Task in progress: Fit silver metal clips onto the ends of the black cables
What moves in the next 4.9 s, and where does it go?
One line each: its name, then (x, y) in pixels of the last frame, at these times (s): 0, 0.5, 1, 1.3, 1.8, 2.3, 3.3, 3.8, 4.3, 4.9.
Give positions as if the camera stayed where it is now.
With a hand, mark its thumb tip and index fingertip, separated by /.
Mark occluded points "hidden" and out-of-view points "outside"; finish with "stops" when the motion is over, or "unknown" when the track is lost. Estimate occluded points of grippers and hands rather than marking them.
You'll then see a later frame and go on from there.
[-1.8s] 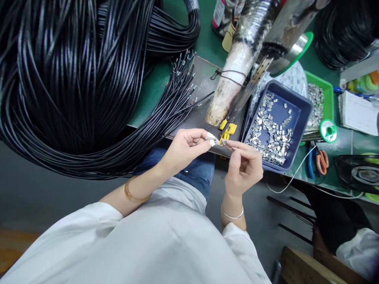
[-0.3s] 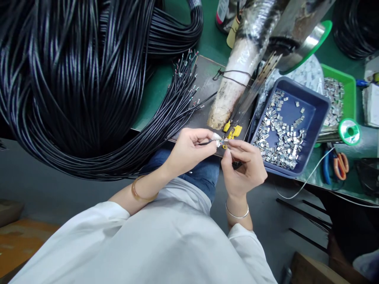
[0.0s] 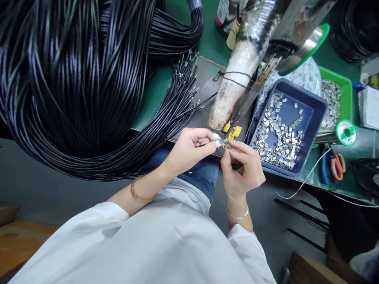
black cable: (203, 144) (202, 142) (201, 143) (202, 147) (201, 159) (201, 147) (212, 175) hidden hidden hidden
black cable: hidden hidden hidden hidden hidden hidden hidden (178, 144) (203, 189) (202, 155)
silver metal clip: (224, 142) (224, 139) (225, 139) (224, 144) (223, 152) (225, 144) (227, 179) hidden hidden hidden
silver metal clip: hidden hidden hidden hidden hidden hidden hidden hidden (279, 145) (223, 148)
silver solder wire: (304, 182) (304, 180) (305, 181) (304, 181) (302, 187) (302, 185) (310, 176) (309, 182) (328, 153) (307, 191)
left hand: (222, 146)/(220, 147) (223, 142)/(222, 144) (218, 142)/(220, 145) (219, 149)/(222, 151) (221, 161)/(224, 159) (221, 147)/(222, 147) (212, 161)/(213, 160) (189, 144)/(192, 144) (223, 197)/(224, 196) (228, 160)/(220, 158)
right hand: (225, 152)/(227, 152) (224, 149)/(225, 147) (223, 149)/(225, 148) (228, 153)/(228, 154) (223, 155)/(224, 157) (230, 154)/(232, 153) (224, 160)/(232, 155) (292, 158)/(295, 162) (286, 139)/(285, 142) (226, 152)/(224, 151)

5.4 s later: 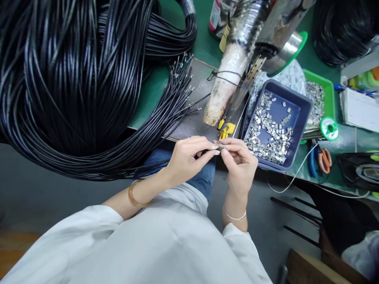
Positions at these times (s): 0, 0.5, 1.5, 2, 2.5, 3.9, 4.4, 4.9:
black cable: (201, 154) (196, 144) (197, 137) (198, 134) (199, 136) (200, 138) (200, 140) (198, 141)
silver metal clip: (220, 148) (227, 139) (221, 137) (220, 135) (220, 136) (221, 136) (221, 137) (219, 139)
silver solder wire: (295, 177) (291, 177) (291, 171) (290, 168) (291, 168) (291, 163) stops
left hand: (217, 151)/(217, 154) (220, 147)/(213, 150) (218, 140)/(218, 140) (217, 138)/(218, 137) (218, 141)/(219, 138) (219, 142)/(218, 139) (218, 144)/(218, 142) (215, 141)/(216, 144)
right hand: (222, 150)/(220, 149) (234, 152)/(232, 146) (221, 146)/(223, 147) (221, 143)/(222, 142) (221, 144)/(222, 145) (221, 144)/(223, 145) (222, 145)/(223, 145) (218, 145)/(219, 145)

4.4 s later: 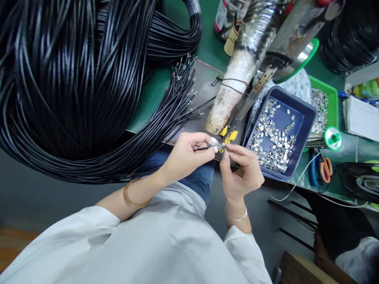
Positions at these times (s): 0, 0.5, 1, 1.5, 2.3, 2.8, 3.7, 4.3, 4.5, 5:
black cable: (201, 148) (200, 149) (201, 157) (196, 148) (199, 149) (196, 170) hidden hidden hidden hidden
black cable: hidden hidden hidden hidden hidden hidden (204, 228) (199, 151) (201, 154) (201, 156)
silver metal clip: (223, 146) (221, 147) (218, 153) (219, 148) (221, 149) (219, 175) hidden hidden hidden hidden
silver metal clip: hidden hidden hidden hidden hidden hidden (263, 142) (269, 155) (239, 153) (223, 155)
silver solder wire: (297, 184) (296, 181) (294, 187) (307, 162) (295, 182) (303, 175) (310, 167) (304, 188) (300, 200) (302, 194)
left hand: (220, 153)/(220, 151) (217, 150)/(218, 153) (212, 157)/(216, 160) (218, 153)/(214, 152) (217, 148)/(218, 151) (205, 170)/(209, 171) (199, 223)/(197, 224) (216, 157)/(214, 153) (220, 157)/(218, 156) (222, 159)/(218, 159)
right hand: (224, 153)/(225, 155) (220, 154)/(221, 155) (220, 158)/(219, 156) (257, 165)/(273, 161) (220, 154)/(222, 156) unknown

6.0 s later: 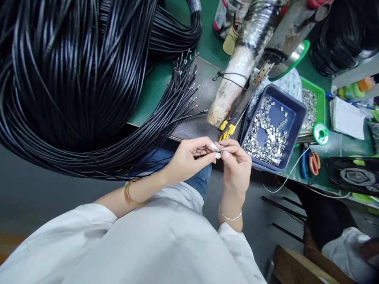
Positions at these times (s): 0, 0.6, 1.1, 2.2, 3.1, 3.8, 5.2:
black cable: (202, 155) (201, 143) (202, 138) (202, 138) (198, 147) (200, 141) (201, 139)
silver metal clip: (223, 151) (223, 144) (221, 139) (223, 136) (222, 143) (221, 137) (222, 139)
left hand: (226, 158)/(216, 155) (222, 148)/(218, 147) (222, 142)/(220, 142) (218, 140)/(219, 142) (218, 147)/(219, 151) (219, 141)/(222, 142) (225, 142)/(219, 143)
right hand: (221, 151)/(219, 152) (229, 155)/(231, 151) (222, 148)/(223, 148) (222, 144)/(223, 143) (228, 146)/(230, 146) (221, 144)/(223, 144) (221, 147)/(223, 145)

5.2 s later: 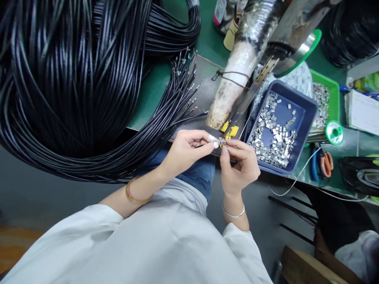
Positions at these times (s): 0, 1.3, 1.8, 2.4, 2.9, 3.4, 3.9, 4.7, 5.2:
black cable: (201, 143) (201, 179) hidden hidden hidden hidden hidden hidden hidden
black cable: hidden hidden (143, 111) (252, 232) (201, 149) (202, 151) (203, 156) (205, 155) (202, 147)
silver metal clip: (223, 142) (215, 180) hidden hidden hidden hidden hidden hidden hidden
silver metal clip: hidden hidden hidden (269, 132) (264, 148) (223, 147) (224, 152) (224, 154) (226, 151)
silver solder wire: (297, 180) (305, 176) (310, 170) (313, 166) (327, 160) (308, 190) (307, 187) (300, 186) (298, 183)
left hand: (226, 146)/(219, 147) (210, 180)/(210, 182) (150, 106)/(151, 105) (244, 233)/(248, 233) (205, 153)/(201, 149) (227, 156)/(216, 160) (223, 156)/(219, 162) (227, 158)/(216, 164) (221, 151)/(217, 153)
right hand: (223, 150)/(224, 149) (256, 159)/(264, 159) unknown

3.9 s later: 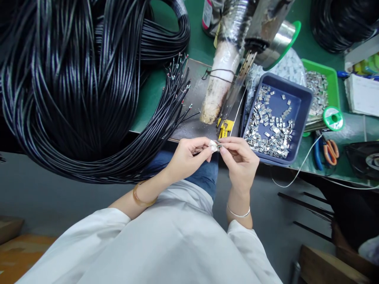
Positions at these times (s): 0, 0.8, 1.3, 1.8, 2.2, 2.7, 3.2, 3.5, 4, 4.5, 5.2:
black cable: (200, 151) (202, 149) (198, 142) (197, 138) (199, 141) (195, 139) (198, 140) stops
silver metal clip: (220, 145) (220, 147) (221, 143) (217, 137) (217, 142) (228, 136) (217, 138) (218, 134) stops
silver solder wire: (299, 170) (291, 169) (289, 166) (291, 166) (290, 164) (289, 165) (289, 165) (288, 163) stops
left hand: (219, 149)/(216, 156) (221, 149)/(213, 157) (216, 144)/(213, 146) (219, 141)/(214, 143) (220, 141)/(212, 150) (216, 143)/(210, 145) (217, 140)/(215, 143) (215, 137)/(215, 139) (216, 135)/(216, 137) (217, 135)/(217, 137) (213, 137)/(215, 139)
right hand: (221, 148)/(219, 146) (221, 148)/(220, 148) (224, 149)/(225, 148) (218, 149)/(220, 150) (220, 149)/(218, 144) (233, 149)/(237, 147) (219, 148)/(220, 150) (220, 146)/(221, 146) stops

